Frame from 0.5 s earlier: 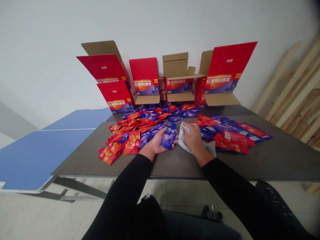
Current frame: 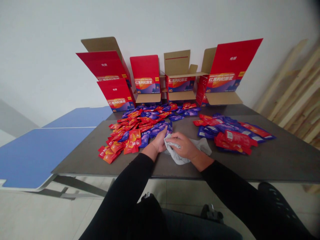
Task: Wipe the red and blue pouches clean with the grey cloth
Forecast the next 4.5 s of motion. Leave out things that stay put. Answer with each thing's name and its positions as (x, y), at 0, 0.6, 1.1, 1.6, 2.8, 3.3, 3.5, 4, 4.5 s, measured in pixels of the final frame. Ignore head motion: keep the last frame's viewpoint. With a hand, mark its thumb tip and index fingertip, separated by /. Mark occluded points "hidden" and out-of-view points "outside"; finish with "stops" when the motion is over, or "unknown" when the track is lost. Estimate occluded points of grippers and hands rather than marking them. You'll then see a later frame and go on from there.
grey cloth: (178, 152) (184, 144) (183, 142) (181, 144) (182, 146) (181, 146) (181, 146) (181, 143) (180, 147)
blue pouch: (169, 132) (171, 140) (166, 133) (181, 117) (189, 125) stops
blue pouch: hidden hidden hidden hidden hidden hidden hidden (166, 122) (163, 130)
left hand: (169, 126)/(175, 132) (177, 131)/(177, 137) (166, 128)/(172, 127) (187, 111)/(187, 111) (185, 113)/(181, 113) (177, 123)/(178, 120) (177, 121)/(177, 119) (170, 128)/(168, 119) (160, 123)/(170, 125)
right hand: (171, 144)/(165, 141) (179, 131)/(176, 127) (181, 130)/(179, 128) (179, 134)/(175, 130) (177, 136)/(173, 132) (177, 135)/(174, 132) (178, 135)/(174, 131) (179, 133)/(176, 129) (175, 136)/(170, 132)

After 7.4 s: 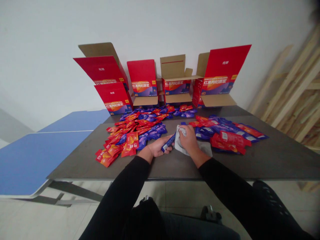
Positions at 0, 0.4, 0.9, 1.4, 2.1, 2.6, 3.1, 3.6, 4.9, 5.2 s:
grey cloth: (182, 143) (182, 141) (176, 152) (179, 147) (182, 141) (175, 153) (178, 147) (180, 143) (182, 148) (179, 148)
blue pouch: (169, 142) (165, 132) (165, 132) (168, 138) (167, 137) (165, 131) (168, 142) (166, 140) hidden (197, 134)
left hand: (174, 136)/(173, 140) (165, 130)/(165, 128) (163, 128)/(168, 127) (168, 131)/(173, 131) (165, 130)/(173, 133) (165, 129)/(172, 131) (170, 132)/(175, 134) (168, 140)/(173, 133) unknown
right hand: (180, 130)/(178, 128) (181, 128)/(180, 126) (170, 145)/(165, 144) (175, 138)/(170, 135) (180, 131)/(178, 126) (168, 148)/(161, 146) (174, 136)/(170, 131) (178, 133)/(176, 129) (175, 137)/(174, 131) (175, 137)/(173, 134)

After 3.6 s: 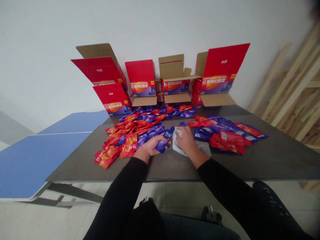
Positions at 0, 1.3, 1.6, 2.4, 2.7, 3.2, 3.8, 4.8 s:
blue pouch: (165, 141) hidden (197, 134) stops
blue pouch: hidden hidden hidden hidden hidden (184, 115) (168, 122) (161, 132)
right hand: (178, 133)/(176, 130) (174, 138)/(174, 132) (174, 137)/(172, 134) (178, 140)/(174, 136) (178, 140)/(174, 136) (177, 139)/(174, 135) (177, 137)/(175, 133) (178, 131)/(176, 129)

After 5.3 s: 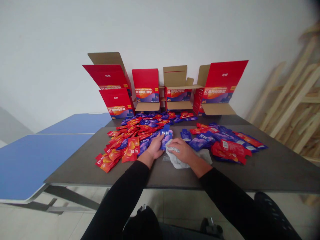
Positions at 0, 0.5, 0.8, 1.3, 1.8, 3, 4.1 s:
grey cloth: (177, 157) (180, 152) (184, 149) (176, 160) (177, 157) (179, 153) (182, 150)
blue pouch: (167, 142) (170, 146) (170, 146) (166, 138) (171, 142) (162, 135) (169, 148)
right hand: (170, 150)/(166, 148) (177, 142)/(173, 137) (182, 137)/(180, 133) (171, 154)/(164, 152) (173, 147)/(168, 143) (176, 142)/(173, 138) (181, 139)/(178, 135)

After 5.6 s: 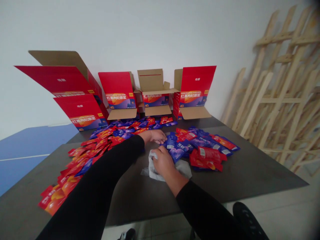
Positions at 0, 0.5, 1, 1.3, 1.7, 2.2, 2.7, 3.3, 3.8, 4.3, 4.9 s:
grey cloth: (158, 169) (157, 170) (157, 170) (157, 170) (157, 168) (156, 168) (153, 176) (158, 169) (164, 161) (153, 179) (159, 168)
red pouch: (166, 120) (166, 120) (166, 120) (166, 120) (156, 127) (149, 141) (140, 157) (145, 165) (146, 160) (147, 151) (148, 166)
left hand: (166, 141)/(166, 140) (160, 127)/(159, 125) unknown
right hand: (154, 157)/(150, 152) (155, 159)/(150, 155) (154, 159)/(149, 155) (155, 159)/(150, 155) (155, 157)/(151, 152) (154, 157)/(149, 153) (147, 166)/(141, 162) (154, 156)/(150, 152) (162, 148)/(160, 144) (146, 171)/(140, 168) (156, 154)/(153, 150)

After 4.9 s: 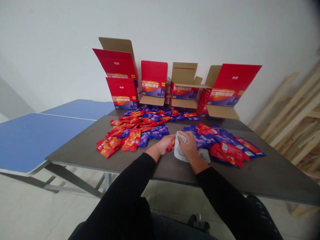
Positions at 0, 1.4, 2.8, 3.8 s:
grey cloth: (181, 149) (178, 154) (176, 155) (181, 147)
red pouch: (171, 145) (169, 133) (169, 134) (167, 137)
left hand: (180, 135)/(181, 137) (169, 126)/(177, 131) (173, 134)/(175, 136) (167, 131)/(170, 134)
right hand: (180, 137)/(177, 133) (174, 145)/(170, 143) (172, 147)/(167, 144) (180, 137)/(178, 135)

